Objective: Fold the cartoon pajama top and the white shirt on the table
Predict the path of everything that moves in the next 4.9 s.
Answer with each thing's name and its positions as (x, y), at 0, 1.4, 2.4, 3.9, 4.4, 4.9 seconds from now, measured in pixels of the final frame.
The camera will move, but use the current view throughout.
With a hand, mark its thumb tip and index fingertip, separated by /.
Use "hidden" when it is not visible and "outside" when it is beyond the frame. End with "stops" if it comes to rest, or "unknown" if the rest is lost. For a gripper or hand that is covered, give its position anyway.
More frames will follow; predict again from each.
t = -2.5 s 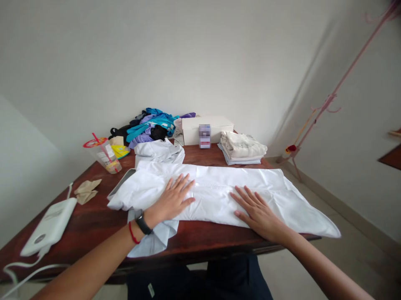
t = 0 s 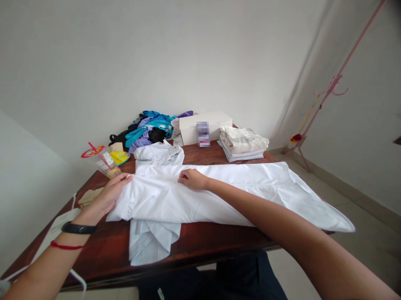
white shirt with grey-lined collar: (210, 198) (210, 194) (210, 194) (207, 189) hidden hidden
left hand: (136, 176)/(134, 179) (185, 194)/(187, 179) (185, 194)/(187, 180) (153, 188)/(154, 177) (201, 189)/(201, 175) (204, 182)/(203, 173)
right hand: (179, 181)/(180, 184) (229, 186)/(236, 189) (199, 194)/(200, 179) (285, 175)/(290, 175) unknown

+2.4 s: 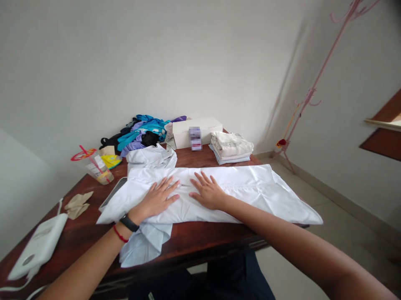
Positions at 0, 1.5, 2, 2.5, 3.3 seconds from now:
white shirt with grey-lined collar: (202, 196) (199, 191) hidden hidden (182, 191)
left hand: (177, 196)/(180, 182) (146, 191)/(147, 180) (193, 190)/(193, 178) (196, 184)/(195, 176) (202, 186)/(203, 180)
right hand: (190, 196)/(192, 181) (269, 176)/(273, 177) unknown

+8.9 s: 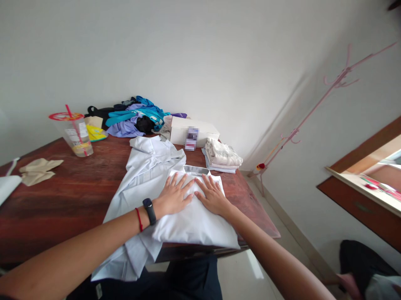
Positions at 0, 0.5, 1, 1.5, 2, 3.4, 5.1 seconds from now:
white shirt with grey-lined collar: (195, 212) (195, 212) (195, 212) (195, 212) (195, 212) (193, 214) (228, 145)
left hand: (192, 194)/(194, 179) (190, 192)/(191, 180) (198, 201)/(200, 184) (191, 253)/(211, 244) (191, 265)/(213, 245) (175, 178)/(179, 171) (215, 135)/(212, 134)
right hand: (195, 192)/(196, 178) (199, 191)/(202, 178) (200, 198)/(204, 182) (203, 198)/(207, 182) (204, 198)/(207, 183) (230, 192)/(227, 190) (244, 140)/(240, 145)

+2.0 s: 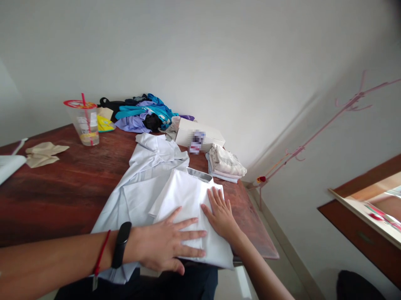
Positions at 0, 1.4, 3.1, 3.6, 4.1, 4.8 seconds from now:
white shirt with grey-lined collar: (193, 217) (191, 220) (234, 154) (232, 160) stops
left hand: (185, 277)/(210, 258) (178, 181)/(182, 173) (223, 142)/(219, 140) (219, 154)/(214, 140) (204, 154)/(201, 152) (172, 178)/(176, 182)
right hand: (204, 205)/(209, 190) (232, 202)/(229, 200) (250, 151)/(246, 155) (246, 161)/(244, 159) unknown

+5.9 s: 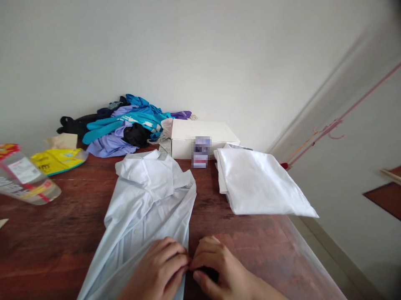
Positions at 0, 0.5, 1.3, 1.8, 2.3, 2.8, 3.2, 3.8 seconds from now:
pale blue short-sleeved button shirt: (147, 221) (147, 221) (147, 221) (147, 221) (147, 221) (140, 271) (157, 288) (160, 284)
left hand: (181, 265)/(192, 270) (182, 274)/(188, 283) (173, 258)/(179, 261) (173, 252)/(177, 254) (171, 249)/(177, 245) (166, 264)/(169, 242) outside/(221, 294) (173, 259)/(175, 230)
right hand: (194, 279)/(188, 278) (193, 292)/(189, 292) (188, 287)/(179, 267) (195, 273)/(187, 268) (197, 266)/(189, 265) (198, 261)/(191, 256) (206, 250)/(198, 245) (202, 265)/(214, 286)

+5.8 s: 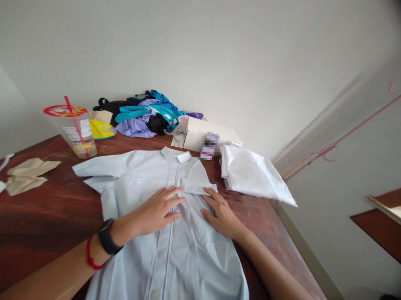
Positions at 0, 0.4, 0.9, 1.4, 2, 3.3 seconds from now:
pale blue short-sleeved button shirt: (165, 232) (165, 232) (165, 232) (165, 232) (165, 232) (151, 255)
left hand: (177, 214)/(186, 200) (177, 213)/(186, 201) (178, 214)/(186, 201) (178, 213)/(187, 201) (177, 205)/(182, 187) (164, 278)/(172, 245)

